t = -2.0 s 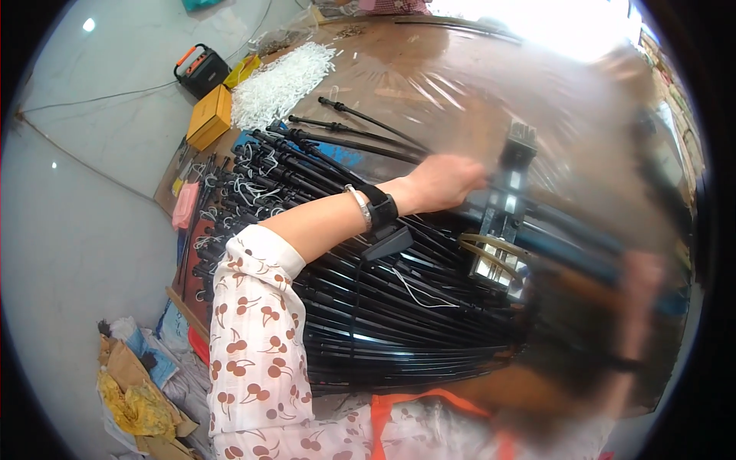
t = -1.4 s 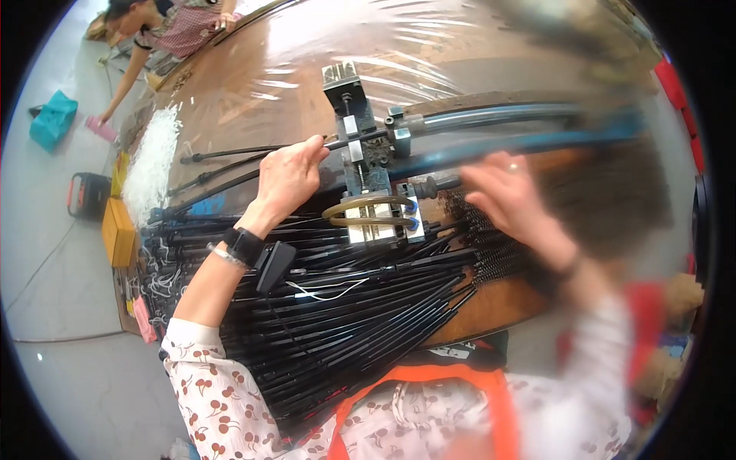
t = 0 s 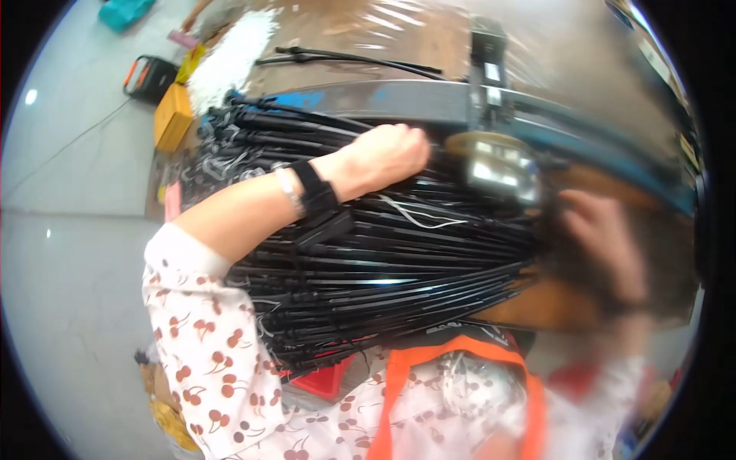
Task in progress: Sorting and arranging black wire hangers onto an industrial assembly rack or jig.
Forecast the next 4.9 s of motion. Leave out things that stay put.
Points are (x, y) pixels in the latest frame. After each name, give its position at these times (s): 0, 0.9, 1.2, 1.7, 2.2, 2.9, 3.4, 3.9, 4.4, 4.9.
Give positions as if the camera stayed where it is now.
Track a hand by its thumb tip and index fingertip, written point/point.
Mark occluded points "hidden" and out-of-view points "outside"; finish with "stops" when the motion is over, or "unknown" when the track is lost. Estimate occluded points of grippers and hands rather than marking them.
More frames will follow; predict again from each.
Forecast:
black rod with end fitting: (339, 124) (364, 142) (472, 153) (504, 94) (535, 89) (506, 83) (441, 59) (274, 4) (239, 87) (322, 74)
long coil spring: hidden (611, 241) (642, 247) (655, 208) (658, 202) (646, 192) (622, 182) (611, 7) outside (569, 110)
left hand: (409, 158)/(405, 154) (403, 162)/(428, 144) (526, 184)/(546, 171) (574, 131)/(588, 128) (605, 137)/(627, 136) (577, 121)/(600, 120) (509, 81)/(541, 79) outside (261, 71)/(258, 59) (405, 78)/(409, 73)
right hand: (565, 219)/(561, 204) (573, 219)/(582, 207) (604, 224)/(608, 209) (637, 198)/(659, 177) (667, 200)/(682, 191) (641, 185)/(659, 166) (604, 175)/(625, 141) (550, 85)/(543, 85) (453, 65)/(455, 65) (646, 144)/(646, 142)

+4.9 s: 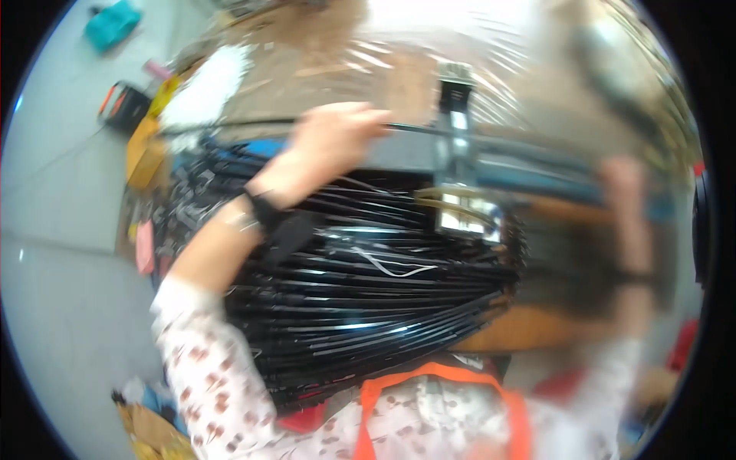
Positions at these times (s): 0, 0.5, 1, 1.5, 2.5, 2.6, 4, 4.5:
black rod with end fitting: (299, 121) (345, 133) (348, 134) (331, 135) (322, 107) stops
black rod with end fitting: hidden hidden hidden hidden (318, 173) (314, 174) (411, 188) (484, 146)
long coil spring: (529, 152) (538, 158) (528, 154) (549, 156) hidden hidden hidden hidden
long coil spring: hidden hidden hidden hidden hidden hidden (587, 266) (584, 231)
left hand: (377, 131)/(380, 125) (428, 138)/(412, 140) (428, 140)/(417, 139) (413, 135)/(400, 135) (367, 187)/(361, 180) (367, 190)/(363, 180) (497, 217)/(517, 195) (493, 159)/(533, 158)
right hand: (608, 171)/(608, 169) (600, 173)/(600, 169) (591, 182)/(587, 168) (533, 223)/(535, 204) (524, 233)/(529, 230) (521, 234)/(526, 233) (529, 228)/(537, 201) (563, 208)/(580, 183)

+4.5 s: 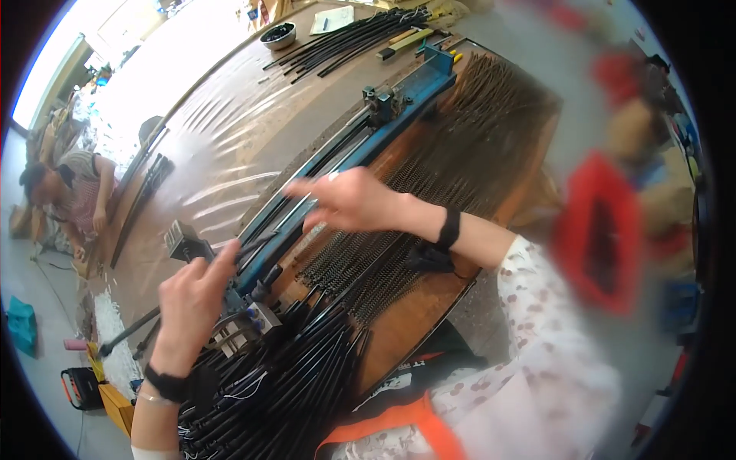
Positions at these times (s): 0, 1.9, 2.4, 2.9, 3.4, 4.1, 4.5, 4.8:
black rod with end fitting: (195, 285) (129, 370) (176, 300) (184, 313) (183, 322) (184, 317) (158, 309) (167, 306)
long coil spring: (351, 209) (115, 233) (277, 189) (285, 199) (259, 217) hidden hidden hidden
black valve lever: hidden hidden hidden hidden hidden (301, 261) (314, 252) hidden
left hand: (218, 276)/(232, 244) (124, 372)/(114, 357) (199, 280)/(197, 274) (208, 284)/(206, 290) (204, 289)/(201, 294) (205, 284)/(202, 290) (175, 301)/(173, 300) (214, 330)/(215, 331)
right hand: (315, 219)/(296, 194) (197, 267)/(197, 263) (371, 113)/(368, 109) (365, 122)/(362, 116) (321, 201)/(306, 198) (300, 269)/(285, 257) (339, 250)/(329, 236) (341, 249)/(328, 247)

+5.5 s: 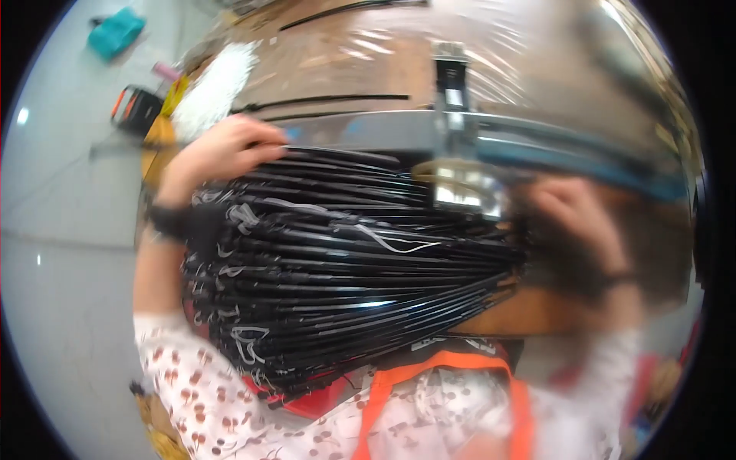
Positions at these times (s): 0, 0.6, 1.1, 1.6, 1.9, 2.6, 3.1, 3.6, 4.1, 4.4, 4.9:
black rod with end fitting: (247, 147) (441, 158) (458, 108) (481, 108) (483, 113) (461, 108) (451, 113) (280, 37) (209, 118) (225, 122) (353, 108)
long coil spring: hidden (627, 233) (628, 208) (634, 198) (632, 210) (597, 221) (603, 229) (563, 51) outside (409, 11) (540, 117)
left hand: (276, 153)/(281, 145) (482, 175)/(506, 158) (521, 129)/(538, 123) (543, 135)/(560, 131) (550, 149)/(563, 142) (526, 141)/(545, 137) (500, 138)/(527, 137) (323, 30)/(337, 15) (215, 113)/(215, 96) (243, 109)/(241, 97) (419, 104)/(406, 101)
right hand: (539, 198)/(547, 213) (595, 201)/(573, 182) (604, 187)/(626, 157) (654, 193)/(661, 193) (635, 200)/(644, 192) (593, 230)/(600, 217) (580, 201)/(596, 178) (588, 164)/(587, 152) (424, 105)/(426, 98) (464, 94)/(463, 92) (619, 148)/(620, 146)

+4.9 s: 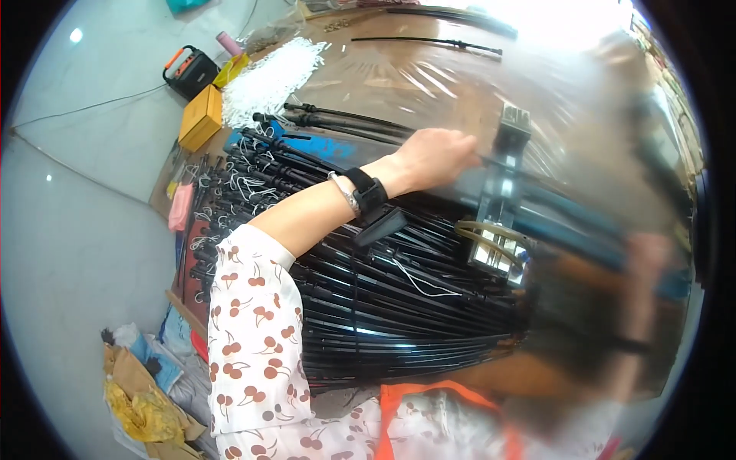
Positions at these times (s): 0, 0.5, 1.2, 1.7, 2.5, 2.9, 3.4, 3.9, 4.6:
black rod with end fitting: (408, 143) (402, 157) (394, 152) (420, 156) (361, 135) (361, 135) (361, 135) (361, 135) hidden
black rod with end fitting: hidden hidden hidden hidden hidden (386, 212) (389, 228) (369, 229) (558, 222)
long coil spring: hidden hidden hidden hidden hidden hidden (571, 309) (598, 311) (631, 312)
left hand: (475, 160)/(463, 154) (480, 172)/(470, 170) (478, 171)/(468, 167) (463, 167)/(454, 164) (436, 202)/(435, 198) (429, 245)/(433, 238) (415, 257)/(424, 249) (440, 276)/(441, 264) (548, 230)/(570, 226)
right hand: (636, 238)/(638, 236) (632, 237)/(633, 236) (582, 277)/(587, 264) (536, 260)/(541, 247) (600, 283)/(602, 281) (545, 304)/(547, 293) (517, 291)/(515, 283) (532, 301)/(532, 294) (611, 286)/(640, 265)

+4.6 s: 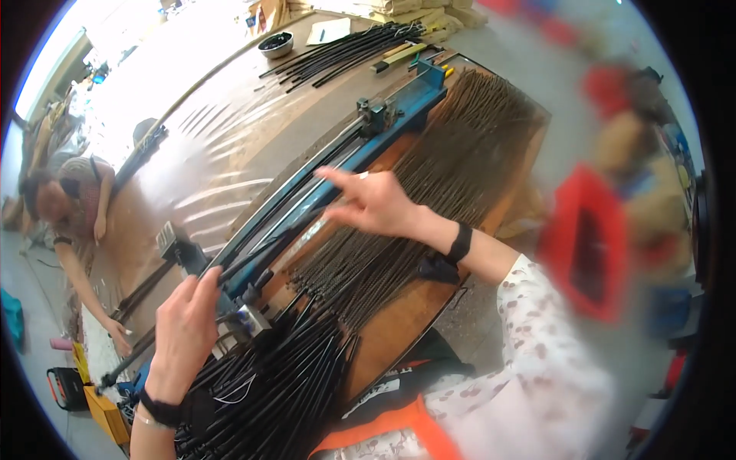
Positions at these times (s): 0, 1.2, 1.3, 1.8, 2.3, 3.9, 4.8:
black rod with end fitting: (207, 285) (112, 310) (102, 317) (127, 379) (154, 324) (181, 297) (148, 299)
long coil spring: (374, 190) (170, 153) (146, 131) (113, 227) (268, 199) hidden hidden
black valve lever: (263, 279) hidden hidden hidden hidden (288, 253) hidden
left hand: (212, 296)/(216, 273) (99, 314)/(92, 303) (94, 326)/(84, 310) (118, 381)/(109, 369) (172, 306)/(170, 299) (184, 292)/(180, 297) (208, 346)/(208, 347)
right hand: (328, 214)/(320, 168) (284, 208)/(278, 204) (219, 232)/(220, 231) (190, 297)/(191, 289) (354, 113)/(349, 111) (302, 280)/(295, 255) (313, 277)/(323, 269)

